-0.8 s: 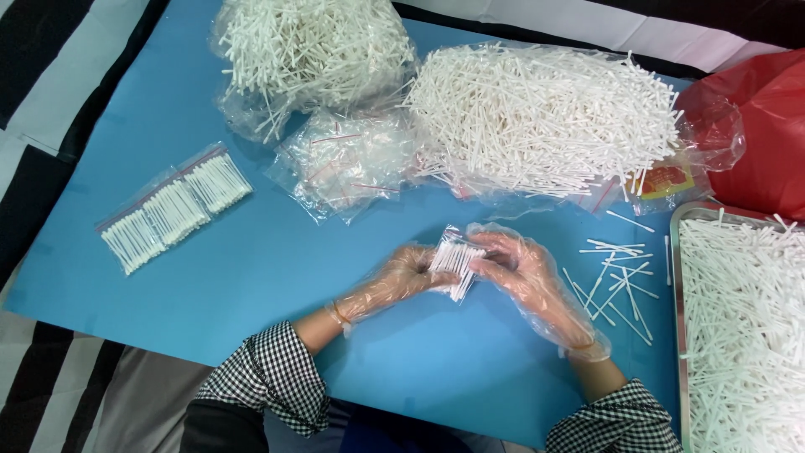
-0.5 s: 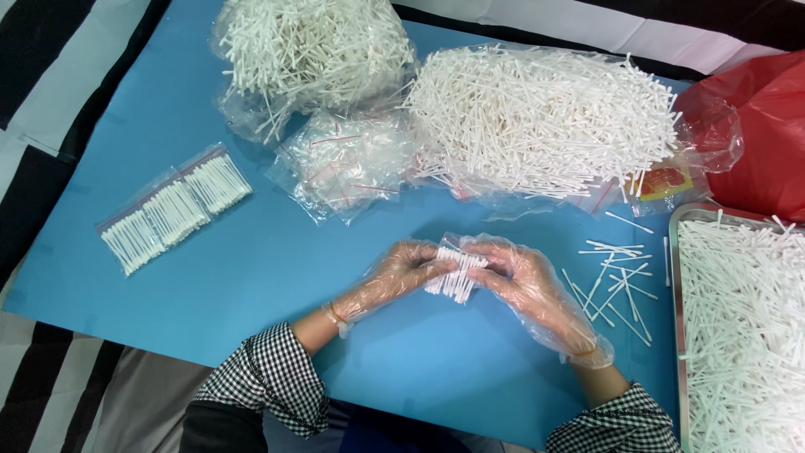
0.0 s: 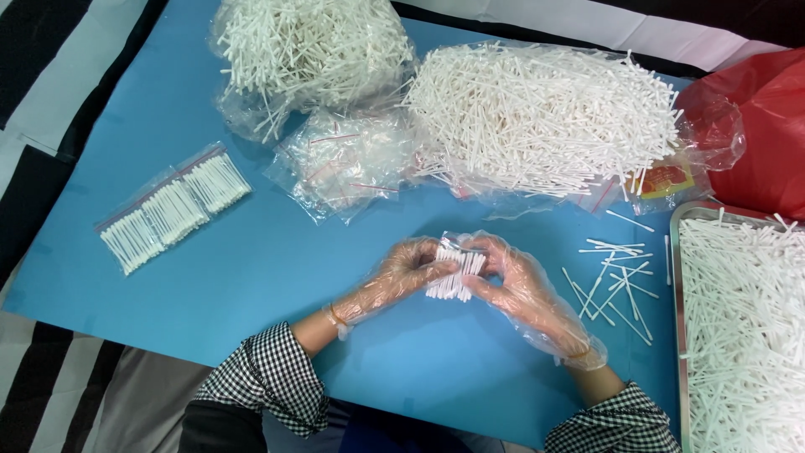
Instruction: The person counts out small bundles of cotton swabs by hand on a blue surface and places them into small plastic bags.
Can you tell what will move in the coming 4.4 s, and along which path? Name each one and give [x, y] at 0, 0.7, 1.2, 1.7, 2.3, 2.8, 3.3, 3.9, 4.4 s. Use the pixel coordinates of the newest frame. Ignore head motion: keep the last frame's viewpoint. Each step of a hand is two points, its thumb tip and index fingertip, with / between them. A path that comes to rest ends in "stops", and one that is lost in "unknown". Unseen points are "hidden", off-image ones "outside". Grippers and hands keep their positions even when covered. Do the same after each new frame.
small clear zip bag of cotton swabs: [454, 269] [453, 274] [450, 277] [449, 278] [446, 302] [441, 287] [450, 306] [454, 282] [445, 279]
left hand: [465, 269]/[449, 270] [458, 268]/[454, 255] [455, 252]/[459, 253] [444, 248]/[452, 254] [446, 270]/[447, 286] [442, 250]/[441, 259] [452, 270]/[440, 283] [450, 267]/[443, 272] [447, 273]/[427, 275]
right hand: [457, 281]/[460, 246] [460, 271]/[463, 260] [466, 265]/[467, 256] [476, 254]/[482, 245] [460, 267]/[462, 252] [466, 257]/[469, 244] [459, 272]/[460, 251] [476, 247]/[479, 234] [456, 271]/[453, 251]

